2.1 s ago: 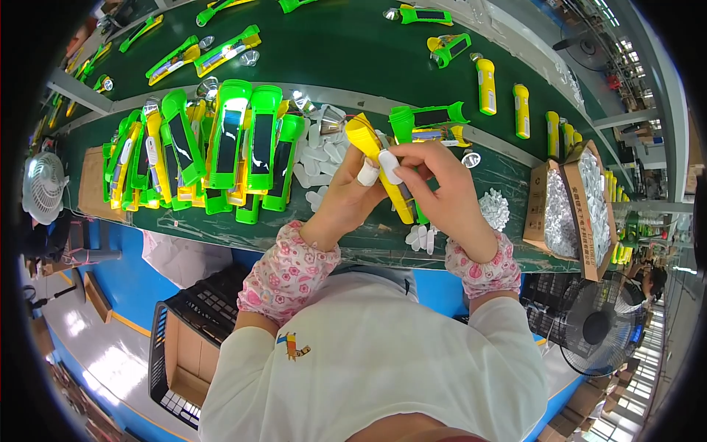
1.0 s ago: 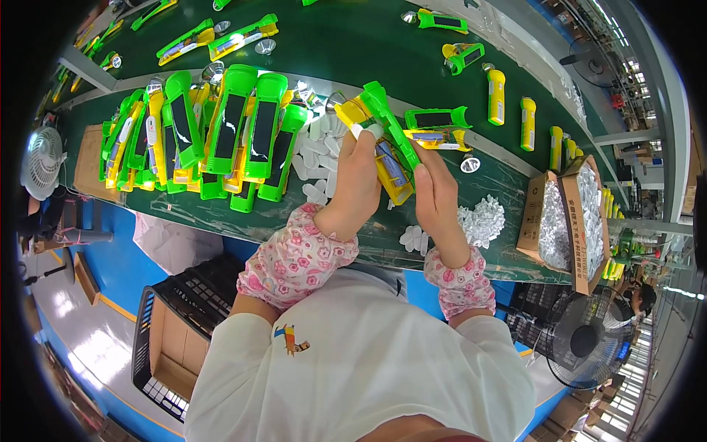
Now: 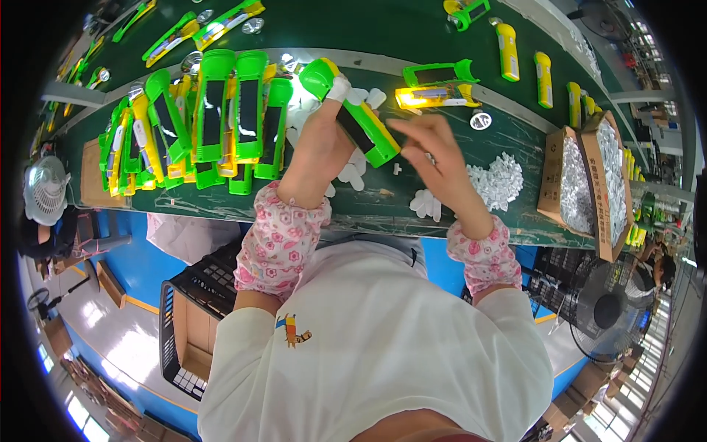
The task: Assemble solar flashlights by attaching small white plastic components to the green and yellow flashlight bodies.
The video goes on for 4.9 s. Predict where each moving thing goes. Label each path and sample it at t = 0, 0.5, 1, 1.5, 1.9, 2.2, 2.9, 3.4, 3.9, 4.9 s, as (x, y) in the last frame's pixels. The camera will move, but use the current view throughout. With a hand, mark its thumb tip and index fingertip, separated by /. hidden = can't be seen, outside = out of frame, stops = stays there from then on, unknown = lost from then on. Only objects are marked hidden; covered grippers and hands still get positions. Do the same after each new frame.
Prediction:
green and yellow solar flashlight: (350, 113) (301, 126) (382, 128) (413, 134) (421, 23) (391, 9) (402, 13) stops
green and yellow solar flashlight: (468, 12) (468, 12) (468, 12) (468, 12) (468, 12) (490, 7) (422, 99) (338, 86) (348, 103) (416, 108)
white oval plastic cover: hidden hidden hidden hidden hidden hidden hidden hidden (431, 157) (419, 119)
left hand: (338, 81)/(356, 84) (330, 85)/(361, 78) (374, 115)/(385, 98) (401, 134)/(394, 110) (402, 22)/(400, 23) (388, 6)/(377, 8) (398, 75)/(425, 77) (337, 70)/(356, 55) (332, 91)/(366, 74) (413, 130)/(405, 81)
right hand: (402, 155)/(397, 124) (412, 170)/(413, 163) (413, 117)/(408, 105) (409, 120)/(429, 93) (499, 29)/(496, 5) (493, 25)/(486, 12) (415, 121)/(447, 73) (367, 150)/(383, 132) (437, 158)/(437, 143) (422, 126)/(425, 112)

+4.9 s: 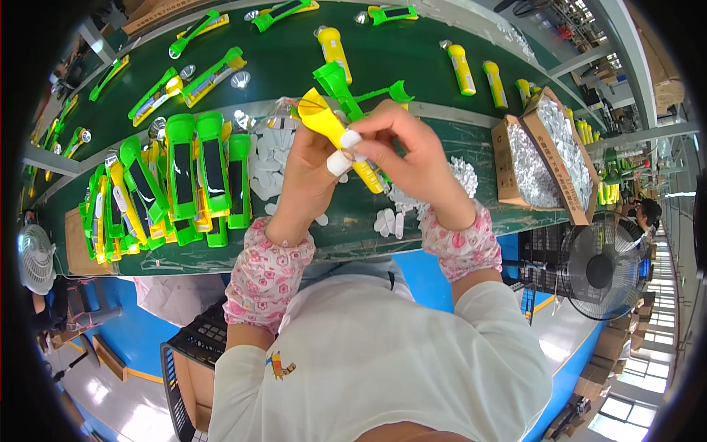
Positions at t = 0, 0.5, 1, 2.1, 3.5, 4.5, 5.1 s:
green and yellow solar flashlight: (342, 133) (325, 128) (316, 125) (318, 161) (297, 146) (326, 149) (325, 62)
left hand: (351, 153)/(337, 113) (306, 116)/(321, 104) (300, 117)/(325, 106) (298, 141)/(326, 152) (285, 129)/(302, 118) (332, 156)/(317, 133) (321, 52)/(319, 52)
right hand: (356, 148)/(355, 135) (374, 142)/(369, 114) (357, 151)/(350, 120) (329, 214)/(351, 193) (328, 146)/(330, 135) (340, 142)/(356, 114) (394, 16)/(396, 1)

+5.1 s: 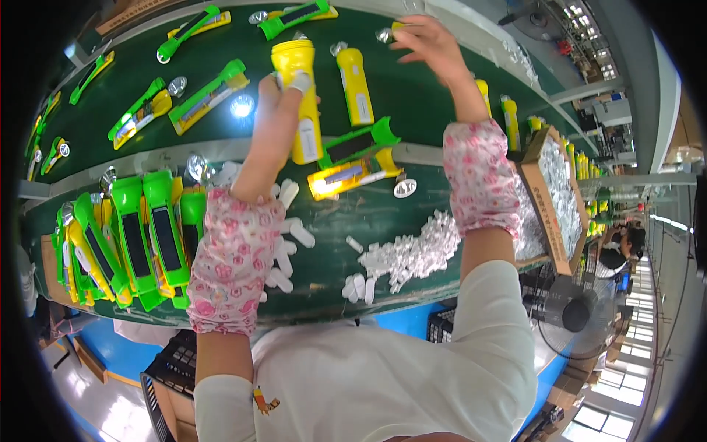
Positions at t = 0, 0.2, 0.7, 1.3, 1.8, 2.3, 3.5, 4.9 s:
green and yellow solar flashlight: (299, 102) (313, 94) (310, 103) stops
green and yellow solar flashlight: (400, 31) (400, 31) (436, 59) (267, 202) (252, 229) (233, 296) (256, 254) (246, 238)
white oval plastic cover: hidden hidden hidden hidden (340, 224) (265, 256) hidden hidden
left hand: (298, 84)/(297, 79) (310, 87)/(304, 84) (399, 108)/(410, 125) (237, 169)/(266, 153) (216, 209)/(262, 187) (256, 263)/(268, 209) (274, 208)/(287, 178) (249, 211)/(254, 202)
right hand: (397, 37)/(402, 16) (448, 42)/(445, 24) (445, 85)/(456, 65) (341, 230)/(340, 211) (345, 232)/(336, 216) (280, 263)/(264, 245) (324, 245)/(315, 202) (388, 250)/(382, 240)

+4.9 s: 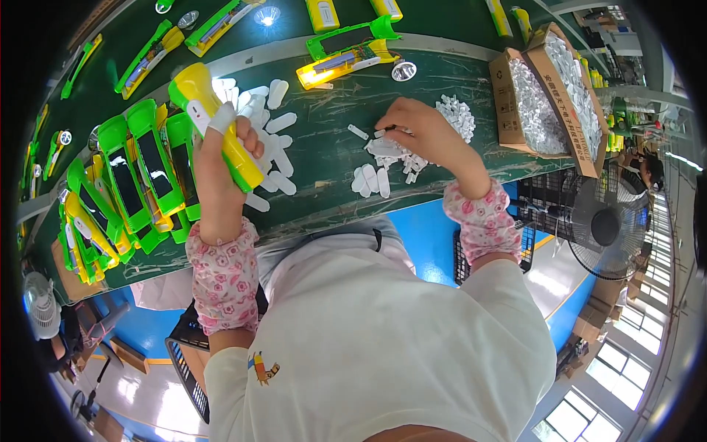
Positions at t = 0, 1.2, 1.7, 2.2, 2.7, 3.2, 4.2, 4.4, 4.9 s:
green and yellow solar flashlight: (219, 127) (282, 138) (280, 139) (300, 146) outside (457, 4) stops
green and yellow solar flashlight: (224, 22) (224, 22) (224, 22) (224, 22) (271, 2) (290, 11) (234, 118) (243, 111) (270, 103)
white oval plastic cover: hidden hidden hidden hidden hidden hidden hidden (290, 69) (240, 109)
small white switch button: (380, 133) (361, 122) (305, 117) hidden hidden hidden hidden hidden hidden
left hand: (226, 112)/(233, 107) (289, 125)/(296, 96) (306, 131)/(289, 102) (305, 125)/(310, 107) (251, 17)/(243, 5) (294, 26)/(272, 12) (194, 125)/(237, 104) (212, 116)/(238, 92) (221, 113)/(242, 78)
right hand: (390, 137)/(381, 126) (364, 126)/(357, 112) (316, 117)/(319, 101) (316, 130)/(327, 81) (450, 5)/(462, 0) outside (294, 97)/(289, 93) (303, 76)/(284, 65) (252, 108)/(226, 79)

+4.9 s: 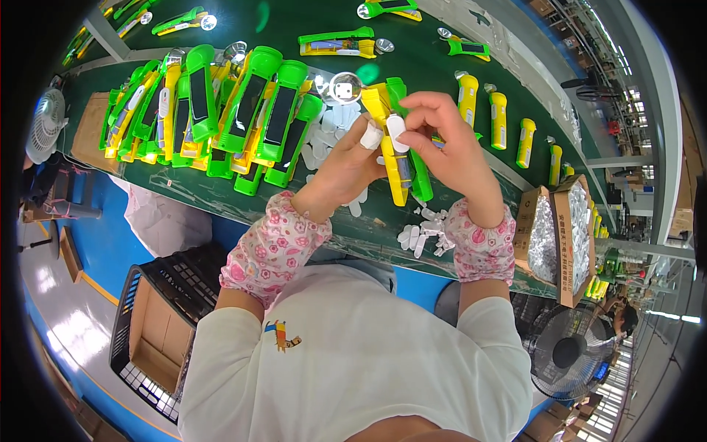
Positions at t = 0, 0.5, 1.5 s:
green and yellow solar flashlight: (397, 141) (396, 135) (395, 125)
right hand: (404, 137)/(405, 109) (393, 148)/(394, 120) (416, 151)/(414, 122)

